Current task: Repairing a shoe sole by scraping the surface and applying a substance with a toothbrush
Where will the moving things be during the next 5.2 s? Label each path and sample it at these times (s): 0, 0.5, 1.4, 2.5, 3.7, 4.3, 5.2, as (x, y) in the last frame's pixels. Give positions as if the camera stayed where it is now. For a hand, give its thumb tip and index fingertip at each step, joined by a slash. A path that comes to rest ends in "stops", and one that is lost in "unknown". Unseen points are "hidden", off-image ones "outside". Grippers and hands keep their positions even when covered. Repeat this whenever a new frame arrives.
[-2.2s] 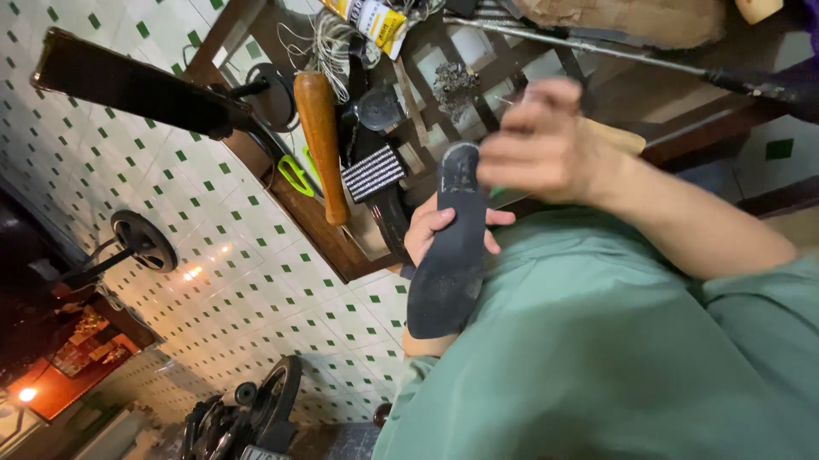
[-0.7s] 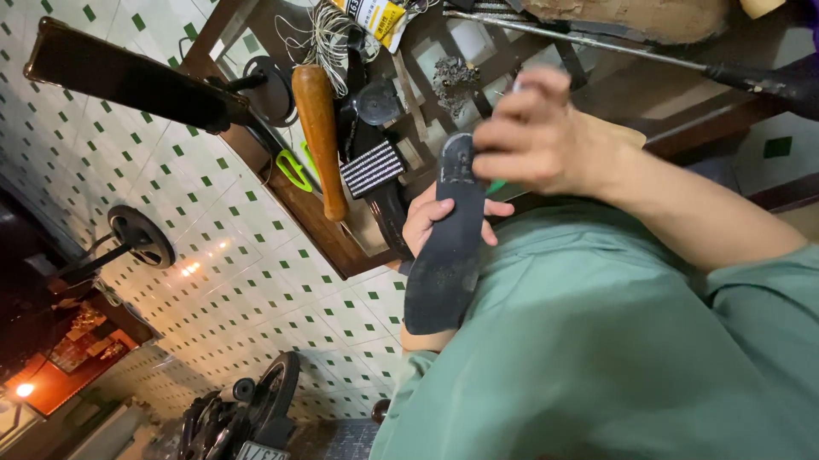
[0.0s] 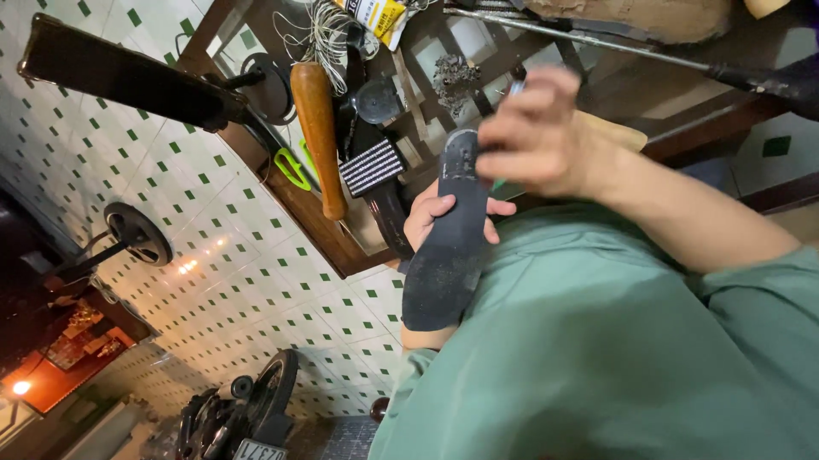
reddish-brown sandpaper stick: (514, 87) (510, 91) hidden (512, 115) (507, 130) (493, 141) (471, 160)
left hand: (453, 198)/(487, 177) (451, 200)/(485, 188) (453, 202)/(484, 184) (454, 205)/(488, 182) (453, 203)/(490, 180) (454, 200)/(484, 183) (464, 207)/(479, 162)
right hand: (477, 169)/(487, 167) (483, 162)/(486, 165) (472, 173)/(483, 164) (477, 197)/(484, 176) (494, 110)/(508, 122) (486, 170)/(488, 162) (484, 141)/(477, 147)

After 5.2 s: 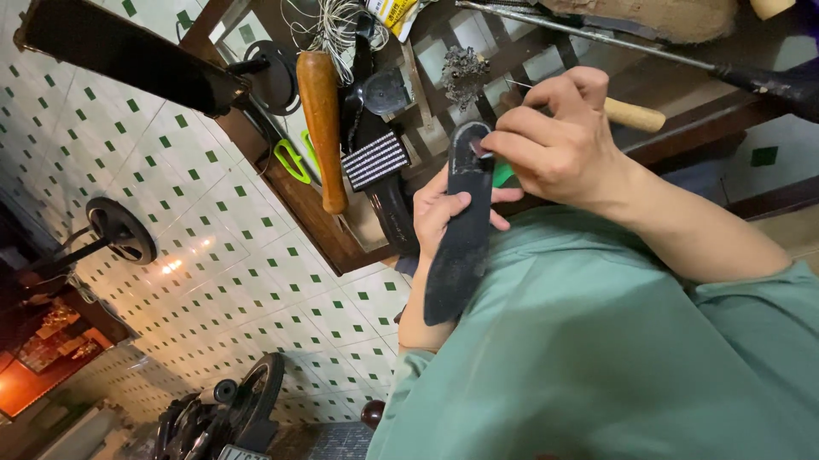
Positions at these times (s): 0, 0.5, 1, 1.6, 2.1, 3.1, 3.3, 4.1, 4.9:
black shoe sole: (463, 226) (464, 235) (465, 235) (470, 235) (468, 237) (476, 234) (477, 236) (474, 231) (459, 229)
left hand: (471, 199)/(485, 156) (478, 206)/(498, 181) (479, 206)/(501, 184) (485, 211)/(492, 154) (484, 213)/(491, 161) (489, 208)/(487, 152) (489, 203)/(486, 148) (486, 199)/(495, 151) (475, 199)/(493, 156)
right hand: (498, 129)/(489, 135) (479, 148)/(480, 157) (484, 183)/(486, 164) (481, 183)/(483, 164) (484, 161)/(477, 170) (490, 176)/(489, 169) (491, 174)/(490, 170) (485, 151)/(490, 154) (546, 127)/(514, 137)

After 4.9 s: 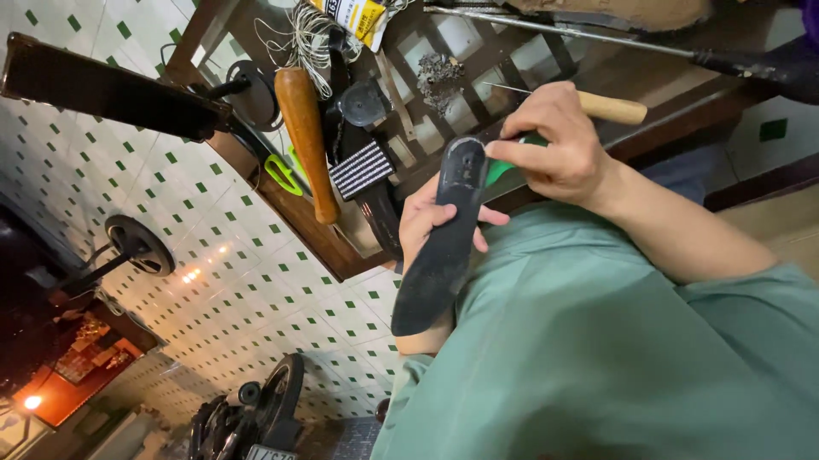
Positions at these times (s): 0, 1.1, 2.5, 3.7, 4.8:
black shoe sole: (445, 239) (448, 247) (449, 244) (456, 255) (450, 255)
left hand: (457, 209)/(476, 163) (451, 214)/(473, 172) (453, 216)/(467, 158) (460, 234)/(462, 157) (454, 228)/(464, 158)
right hand: (520, 137)/(489, 149) (476, 206)/(463, 190) (474, 197)/(461, 182) (476, 182)/(463, 159) (485, 174)/(471, 171)

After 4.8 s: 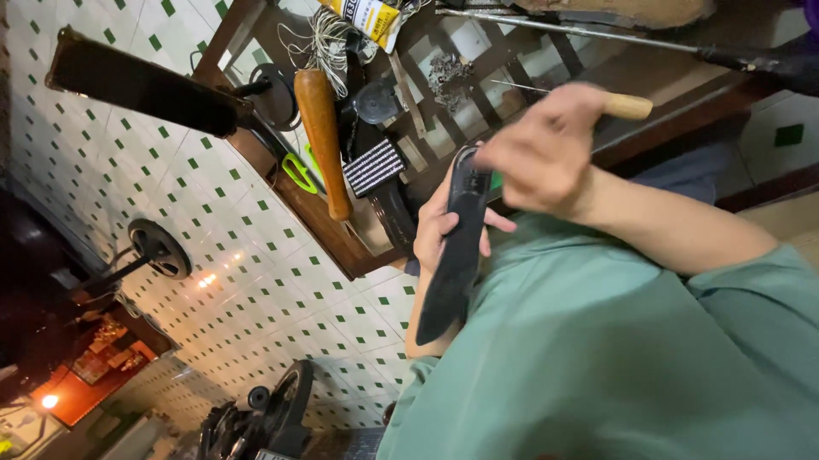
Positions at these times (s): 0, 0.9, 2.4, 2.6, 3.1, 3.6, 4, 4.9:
black shoe sole: (458, 244) (449, 237) (471, 209) (474, 204) (475, 203) (482, 191) (495, 182) (477, 185)
left hand: (463, 215)/(474, 151) (444, 213)/(463, 150) (472, 186)/(459, 158) (470, 194)/(459, 163) (470, 188)/(462, 163) (481, 185)/(478, 163) (494, 179)/(495, 158) (475, 178)/(466, 147)
right hand: (493, 157)/(480, 157) (462, 228)/(458, 195) (465, 162)/(455, 182) (467, 155)/(458, 174) (458, 142)/(453, 174) (468, 145)/(460, 155) (490, 135)/(480, 139) (460, 142)/(455, 146)

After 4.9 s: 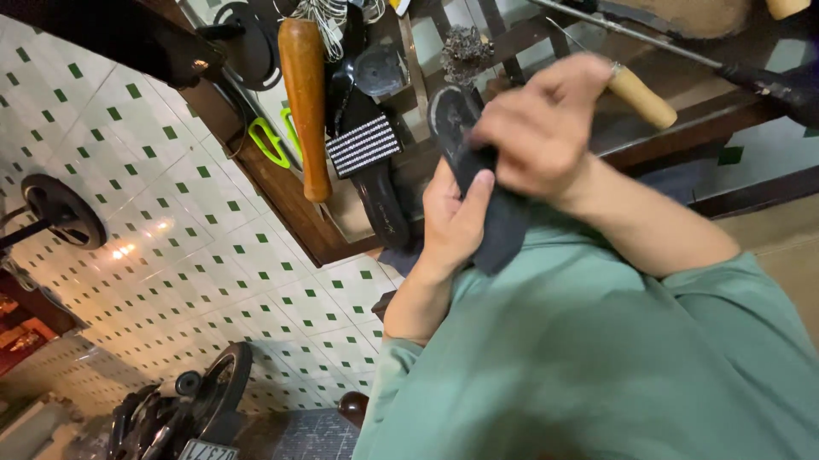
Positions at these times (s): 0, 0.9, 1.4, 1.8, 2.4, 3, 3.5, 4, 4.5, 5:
black shoe sole: (484, 180) (486, 185) (487, 188) (490, 194) (487, 208) (488, 217) (488, 219) (485, 216) (478, 217) (478, 216)
reddish-brown sandpaper stick: hidden hidden hidden (511, 123) (545, 102) (533, 88) (528, 112) (545, 104) (543, 101) (544, 82)
left hand: (484, 173)/(475, 138) (487, 182)/(486, 156) (486, 184)/(484, 134) (496, 196)/(497, 160) (496, 197)/(493, 160) (500, 202)/(490, 144) (504, 206)/(502, 151) (498, 206)/(501, 159) (494, 204)/(494, 165) (495, 202)/(493, 173)
right hand: (498, 135)/(479, 137) (502, 125)/(491, 133) (497, 155)/(484, 153) (536, 120)/(508, 117) (522, 162)/(502, 142) (493, 146)/(490, 153) (497, 149)/(502, 162) (527, 182)/(504, 167) (525, 158)/(502, 150) (503, 155)/(503, 138)

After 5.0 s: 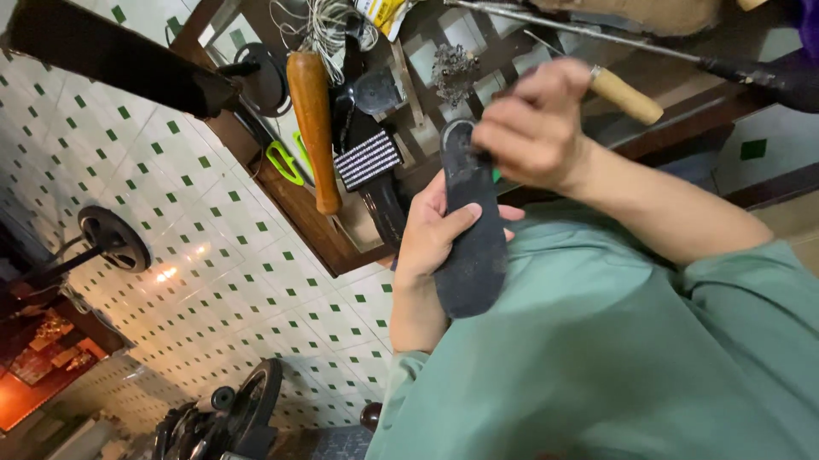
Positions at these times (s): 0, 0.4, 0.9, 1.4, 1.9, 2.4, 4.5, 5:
black shoe sole: (470, 220) (469, 220) (472, 219) (470, 220) (462, 220) (458, 221) (461, 230) (472, 195)
reddish-brown sandpaper stick: (514, 92) (503, 121) (491, 153) (522, 98) (504, 112) (548, 121) stops
left hand: (483, 206)/(483, 179) (482, 211)/(486, 172) (486, 207)/(483, 166) (485, 206)/(482, 157) (472, 204)/(466, 163) (466, 201)/(459, 168) (468, 213)/(461, 176) (477, 183)/(481, 144)
right hand: (480, 160)/(486, 145) (482, 150)/(482, 153) (505, 149)/(491, 153) (523, 100)/(519, 98) (518, 97)/(505, 96) (571, 77)/(571, 62) unknown

